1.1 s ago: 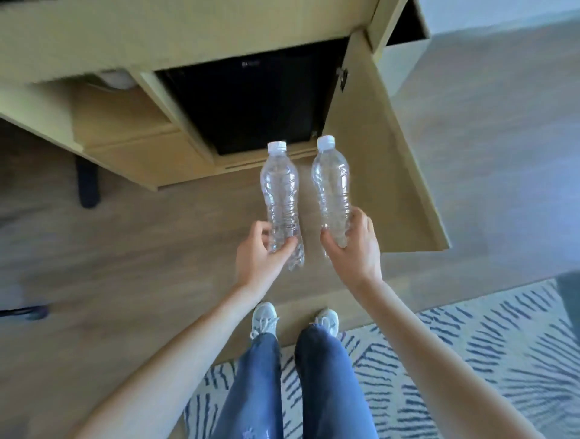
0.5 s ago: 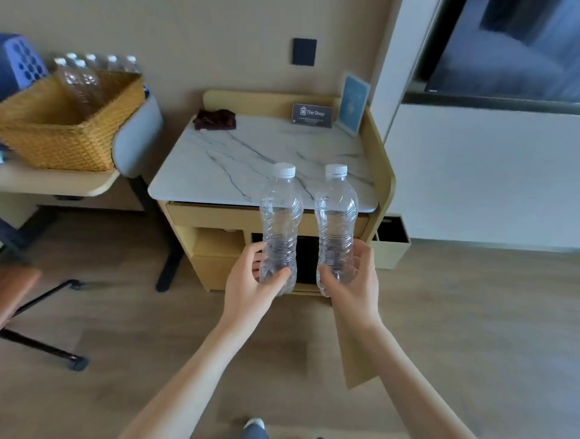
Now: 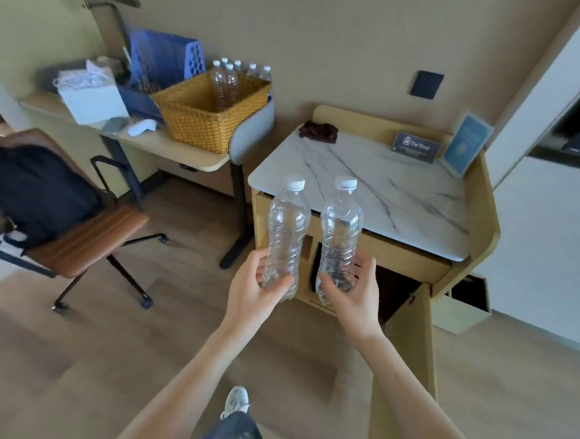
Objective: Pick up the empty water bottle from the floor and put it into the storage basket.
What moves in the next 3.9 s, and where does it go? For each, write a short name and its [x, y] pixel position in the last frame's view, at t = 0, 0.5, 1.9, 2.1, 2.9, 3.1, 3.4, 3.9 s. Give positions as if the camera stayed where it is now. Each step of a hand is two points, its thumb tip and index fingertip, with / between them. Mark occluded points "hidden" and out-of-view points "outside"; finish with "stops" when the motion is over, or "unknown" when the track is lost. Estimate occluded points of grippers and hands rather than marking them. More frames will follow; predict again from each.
clear plastic bottle with white cap: [287, 235] [186, 170] [209, 61] [211, 70] [212, 92] [213, 95] stops
clear plastic bottle with white cap: [340, 237] [233, 167] [226, 61] [230, 72] [224, 97] stops
left hand: [295, 277]/[276, 252] [195, 198]/[180, 184] [210, 77]/[205, 70] [213, 84]/[208, 78] [211, 105]/[207, 97] stops
right hand: [323, 274]/[348, 252] [225, 197]/[240, 180] [216, 73]/[229, 67] [219, 84]/[232, 79] [216, 107]/[225, 101] stops

